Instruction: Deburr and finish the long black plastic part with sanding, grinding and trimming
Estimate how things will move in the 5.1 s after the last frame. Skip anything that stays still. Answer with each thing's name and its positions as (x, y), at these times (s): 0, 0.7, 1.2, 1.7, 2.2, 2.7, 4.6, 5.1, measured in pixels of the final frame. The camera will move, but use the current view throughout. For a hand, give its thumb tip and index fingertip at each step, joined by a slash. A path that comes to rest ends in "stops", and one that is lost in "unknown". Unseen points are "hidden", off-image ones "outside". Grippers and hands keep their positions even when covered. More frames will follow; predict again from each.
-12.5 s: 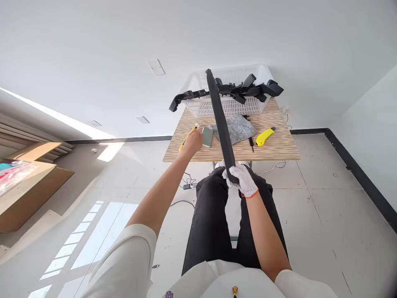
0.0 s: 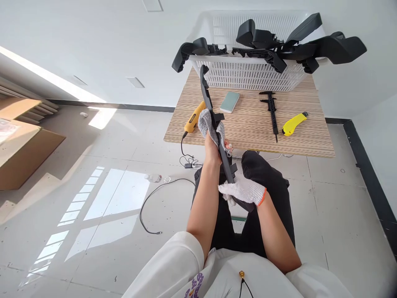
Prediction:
long black plastic part: (218, 141) (225, 150) (222, 135) (216, 144) (221, 144) (213, 151) (211, 149) (218, 146)
grey cloth: (210, 126) (211, 122) (212, 121) (197, 117) (206, 122) (188, 124) hidden (200, 123)
left hand: (211, 126)/(218, 139) (215, 117)/(219, 124) (211, 120)/(208, 115) (199, 118)/(201, 115) (210, 124)/(208, 121) (188, 118)/(201, 131) unknown
right hand: (219, 187)/(228, 197) (226, 198)/(237, 209) (226, 173)/(227, 174) (227, 180)/(233, 184) (227, 179)/(233, 183) (224, 184)/(232, 188) (225, 182)/(233, 187) (228, 181)/(234, 186)

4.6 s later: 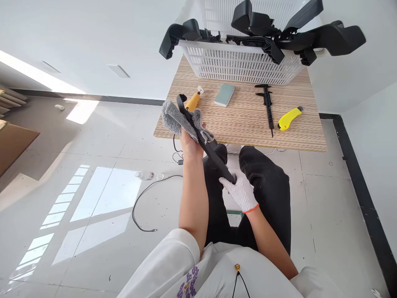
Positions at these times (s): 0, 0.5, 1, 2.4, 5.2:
long black plastic part: (205, 144) (213, 141) (204, 148) (240, 107) hidden
grey cloth: hidden (194, 117) (176, 119) hidden (236, 116)
right hand: (220, 178)/(229, 183) (223, 176)/(230, 182) (219, 180)/(227, 185) (234, 150)/(233, 162) (241, 113)/(247, 113)

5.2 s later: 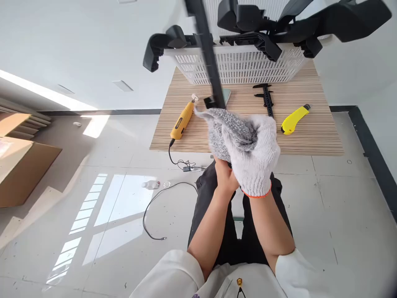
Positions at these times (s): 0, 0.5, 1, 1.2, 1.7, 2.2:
long black plastic part: hidden (216, 90) (233, 113) (232, 129) (233, 119) (231, 123)
grey cloth: (226, 131) (231, 142) (225, 130) (221, 87) (228, 151) (224, 58)
right hand: (231, 128)/(240, 126) (235, 126)/(248, 111) (228, 118)/(237, 113) (227, 73)/(242, 73) (225, 142)/(238, 130) (225, 51)/(239, 51)

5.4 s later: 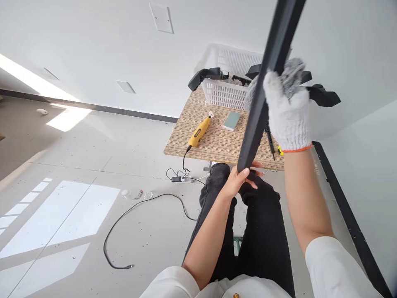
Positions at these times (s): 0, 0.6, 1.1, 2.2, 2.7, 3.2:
long black plastic part: (267, 87) (231, 120) (241, 125) (242, 116) stops
grey cloth: hidden (226, 140) (238, 146) (234, 125) (231, 164) (232, 133)
left hand: (250, 168)/(260, 164) (253, 167)/(249, 174) (254, 175)/(249, 173) (254, 169)/(247, 167) unknown

